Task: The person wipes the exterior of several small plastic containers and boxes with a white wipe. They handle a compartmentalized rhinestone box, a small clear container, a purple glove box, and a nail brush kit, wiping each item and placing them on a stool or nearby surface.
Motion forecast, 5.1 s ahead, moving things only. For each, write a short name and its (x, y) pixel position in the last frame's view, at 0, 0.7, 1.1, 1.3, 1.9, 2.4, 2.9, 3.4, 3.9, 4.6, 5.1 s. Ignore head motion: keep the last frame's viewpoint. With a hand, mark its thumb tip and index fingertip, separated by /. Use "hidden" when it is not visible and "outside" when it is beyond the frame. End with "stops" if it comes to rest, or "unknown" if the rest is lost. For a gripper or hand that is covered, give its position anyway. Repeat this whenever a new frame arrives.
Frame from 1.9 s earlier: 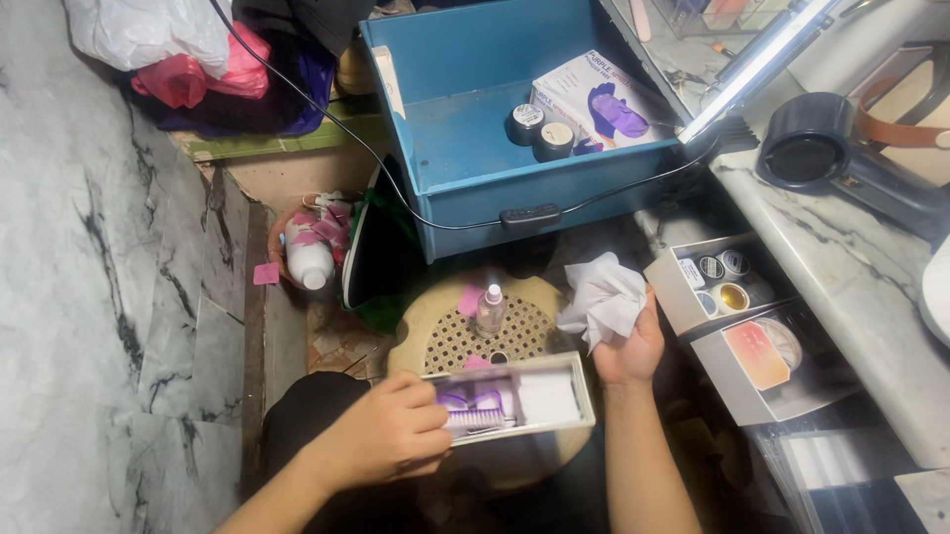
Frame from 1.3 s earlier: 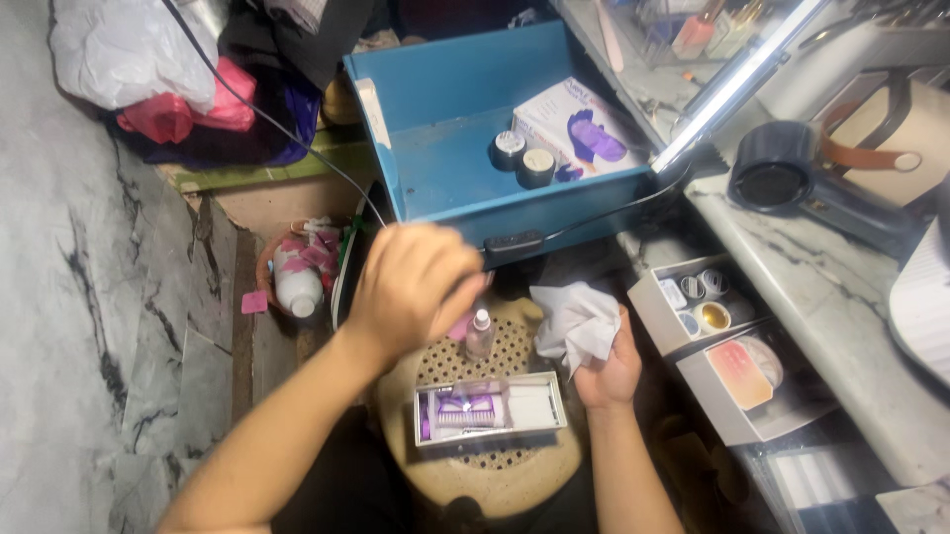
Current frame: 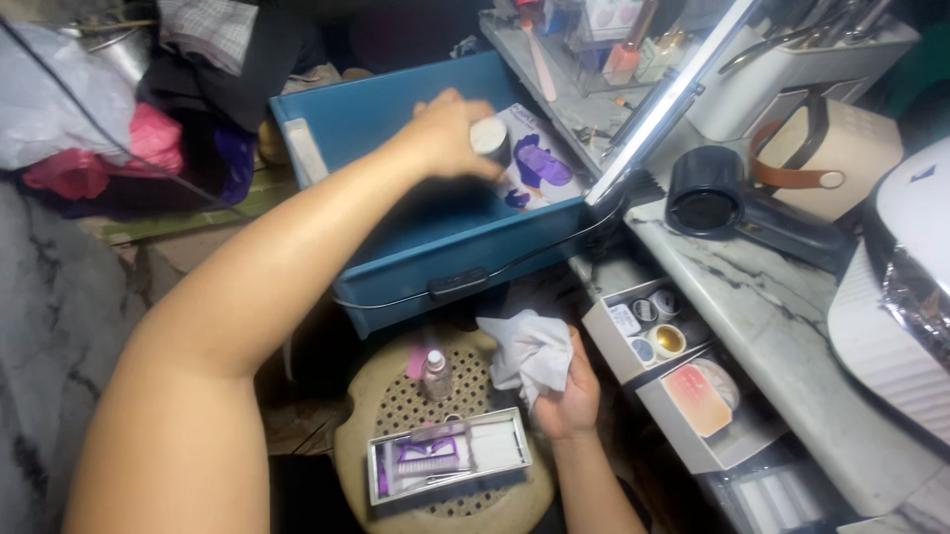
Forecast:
white wipe: (528, 353) (529, 351) (536, 350) (537, 351) (533, 361) (537, 358) (538, 354) (543, 364) (545, 357) (532, 443) (519, 528)
small black jar with cream lid: (488, 138) (385, 386) (418, 403) (420, 417) (420, 417) (420, 417) (420, 417) (420, 417) (420, 417) hidden hidden
box of purple nitrile gloves: (534, 160) (534, 160) (534, 160) (534, 160) (534, 160) (534, 160) (534, 160) (514, 159) (392, 94) outside (377, 451)
left hand: (500, 185)/(494, 127) (409, 417)/(388, 365) (434, 418)/(408, 375) (440, 414)/(419, 362) (451, 263)/(458, 262) (503, 231)/(509, 220) (484, 225)/(526, 175) (499, 222)/(532, 185) (405, 163)/(425, 115) (432, 513)/(466, 488) (383, 495)/(407, 471)
right hand: (568, 344)/(551, 328) (569, 341)/(555, 327) (572, 345)/(557, 327) (575, 343)/(558, 322) (573, 349)/(555, 331) (581, 346)/(562, 326) (577, 342)/(562, 325) (585, 352)/(565, 327) (594, 340)/(565, 321) (572, 381)/(537, 349) (572, 401)/(527, 348)

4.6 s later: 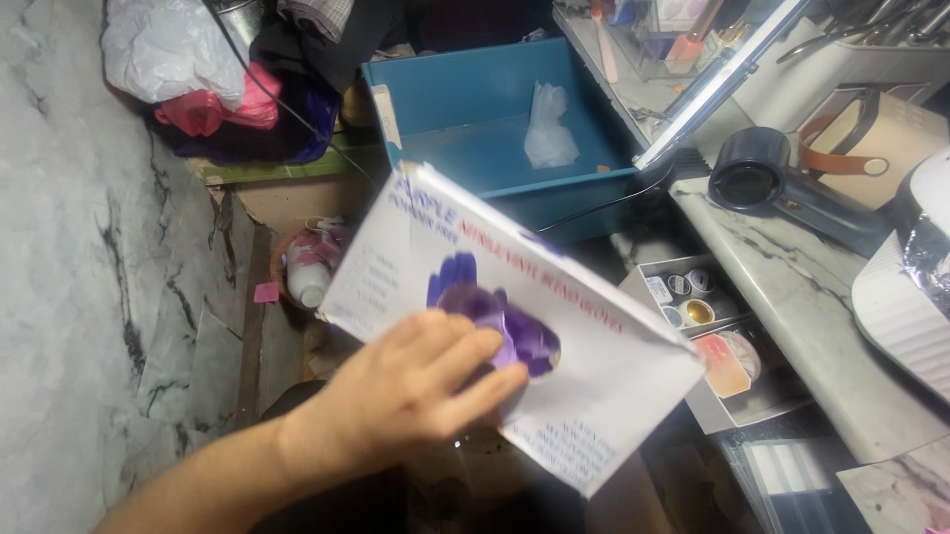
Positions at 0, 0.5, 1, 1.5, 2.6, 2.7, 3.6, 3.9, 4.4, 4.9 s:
white wipe: (558, 393) (541, 459) (507, 444) hidden hidden hidden (613, 387) (457, 346) (564, 348) (423, 433)
box of purple nitrile gloves: (505, 326) (447, 332) (459, 296) (469, 289) (456, 283) (460, 287) (430, 415) (490, 423) (428, 416) (441, 387)
left hand: (485, 389)/(517, 364) (436, 390)/(458, 371) (417, 366)/(455, 287) (483, 383)/(491, 333) (532, 427)/(522, 327) (537, 452)/(538, 351) (351, 393)/(373, 363) (404, 393)/(404, 351) (367, 392)/(371, 352) (344, 379)/(376, 352)
right hand: (601, 341)/(570, 312) (601, 350)/(562, 304) (578, 389)/(535, 331) (582, 396)/(535, 325) (574, 376)/(532, 324) (576, 376)/(534, 322) (659, 347)/(657, 330) (453, 422)/(449, 367) (546, 384)/(536, 348) (422, 517)/(404, 489)

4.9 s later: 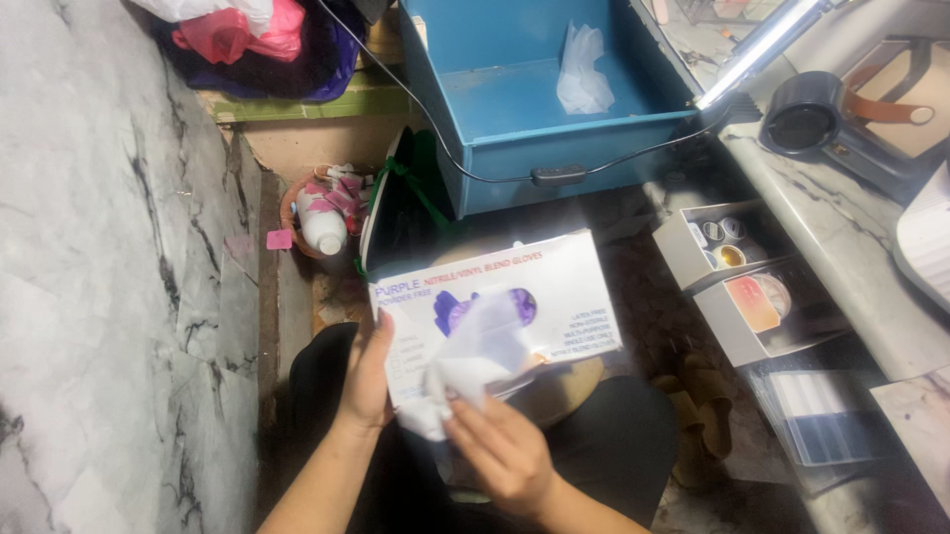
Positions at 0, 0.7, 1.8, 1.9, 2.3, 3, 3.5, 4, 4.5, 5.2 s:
white wipe: (468, 363) (582, 310) (670, 326) (663, 327) (662, 328) (649, 332) (655, 333) (673, 343) (670, 335) (663, 344)
box of purple nitrile gloves: (493, 316) (479, 353) (549, 357) (548, 358) (548, 368) (574, 391) (602, 398) (585, 370) (611, 379) (581, 389)
left hand: (385, 314)/(409, 292) (385, 347)/(379, 292) (452, 365)/(428, 314) (454, 363)/(431, 313) (458, 363)/(454, 328) (563, 474)/(584, 460) (584, 513)/(604, 429) (573, 451)/(563, 368) (551, 440)/(567, 412) (536, 408)/(528, 371)
right hand: (468, 441)/(452, 414) (601, 341)/(596, 302) (681, 368)/(643, 320) (674, 365)/(638, 323) (674, 357)/(633, 326) (671, 362)/(622, 327) (667, 368)/(616, 330) (684, 370)/(657, 334) (665, 361)/(612, 324) (688, 375)/(643, 328)

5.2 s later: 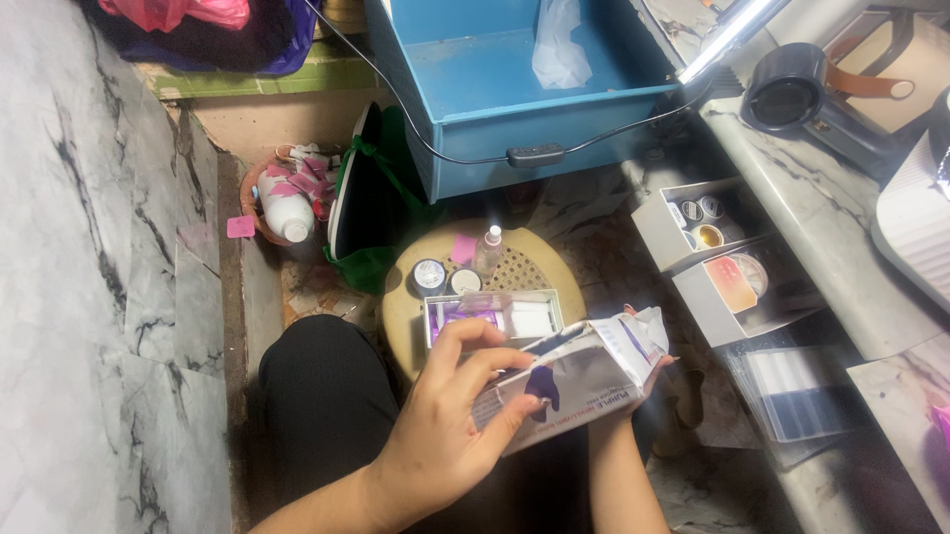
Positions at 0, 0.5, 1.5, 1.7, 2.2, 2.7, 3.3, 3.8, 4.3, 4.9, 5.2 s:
white wipe: (649, 329) (644, 329) (652, 329) (654, 330) (654, 333) (650, 337) (641, 324) (706, 364) (490, 416) (652, 378) (678, 334)
box of purple nitrile gloves: (572, 378) (584, 402) (562, 366) (569, 365) (575, 400) (589, 425) (559, 377) (529, 384) (522, 376) (492, 372) (504, 437)
left hand: (531, 404)/(521, 365) (544, 489)/(538, 438) (515, 435)/(514, 395) (510, 414)/(500, 358) (529, 420)/(508, 368) (560, 473)/(536, 441) (500, 383)/(489, 332) (420, 366)/(430, 313) (412, 368)/(406, 314) (368, 373)/(400, 352) (374, 371)/(422, 365)
right hand: (674, 360)/(629, 314) (665, 354)/(611, 315) (675, 361)/(635, 316) (676, 366)/(634, 318) (682, 373)/(633, 322) (650, 373)/(591, 337) (668, 363)/(624, 325) (718, 369)/(696, 347) (451, 461)/(433, 426) (665, 390)/(640, 340) (725, 349)/(707, 303)

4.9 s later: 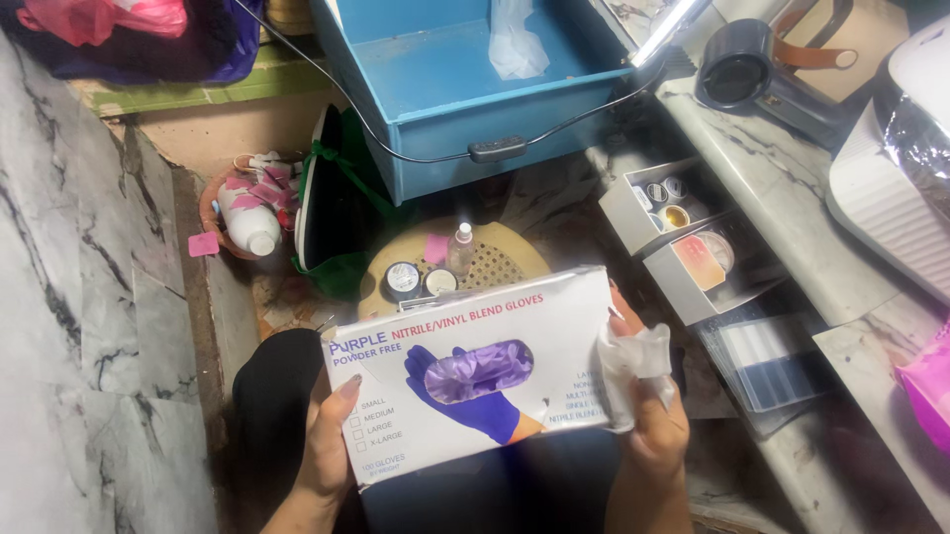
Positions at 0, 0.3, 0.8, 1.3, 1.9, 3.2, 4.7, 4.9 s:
white wipe: (634, 368) (656, 322) (622, 369) (602, 312) (530, 483) outside (579, 393) (554, 383)
box of purple nitrile gloves: (475, 374) (492, 439) (503, 444) (528, 417) (577, 351) (773, 491) (834, 474) (834, 474)
left hand: (347, 385)/(381, 360) (355, 382)/(404, 372) (385, 387)/(409, 331) (400, 416)/(390, 340) (458, 433)/(433, 372) (679, 514)/(674, 441) (512, 358)/(519, 340) (477, 345)/(484, 336)
right hand: (647, 378)/(620, 330) (702, 333)/(683, 289) (624, 398)/(644, 360) (578, 392)/(614, 371) (492, 489)/(504, 498) outside (596, 391)/(587, 358) (567, 368)/(554, 365)

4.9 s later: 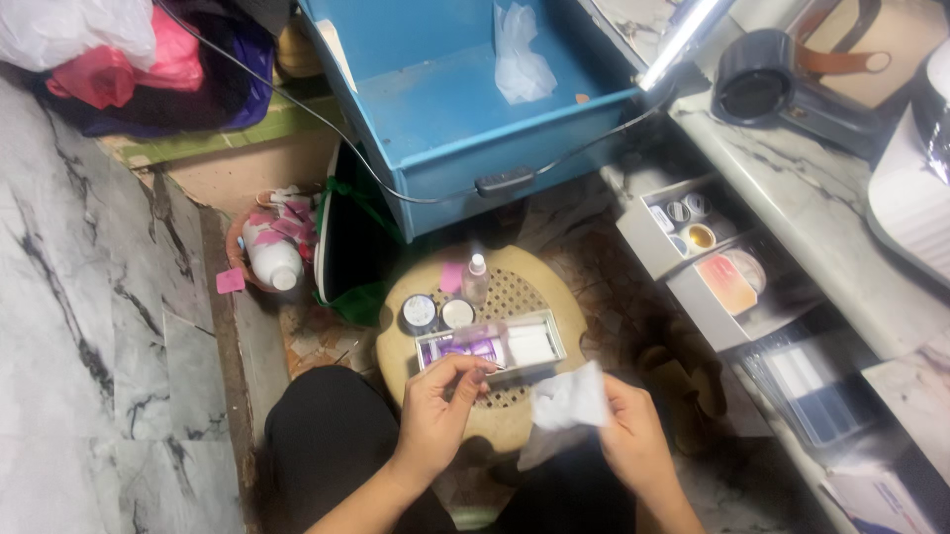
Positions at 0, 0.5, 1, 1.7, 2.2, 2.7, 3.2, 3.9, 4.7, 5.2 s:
white wipe: (567, 408) (625, 366) (600, 354) (573, 295) (556, 307) (558, 311) (550, 351) (495, 333) (561, 287) (517, 316)
nail sticker packet: hidden hidden (512, 290) (512, 298) (468, 290) (471, 292) (479, 298) (495, 285) (460, 283) (558, 305)
left hand: (484, 374)/(491, 364) (473, 328)/(465, 326) (492, 338)/(498, 330) (460, 307)/(476, 295) (431, 322)/(441, 295) (423, 324)/(441, 295) (438, 328)/(444, 298) (455, 323)/(466, 298) (424, 306)/(431, 279) (496, 383)/(499, 375)
right hand: (580, 392)/(567, 389) (674, 363)/(642, 344) (638, 329)/(608, 309) (552, 303)/(553, 277) (569, 339)/(572, 305) (561, 352)/(571, 315) (512, 349)/(521, 315) (490, 353)/(481, 327) (558, 319)/(561, 289) (503, 353)/(501, 324)

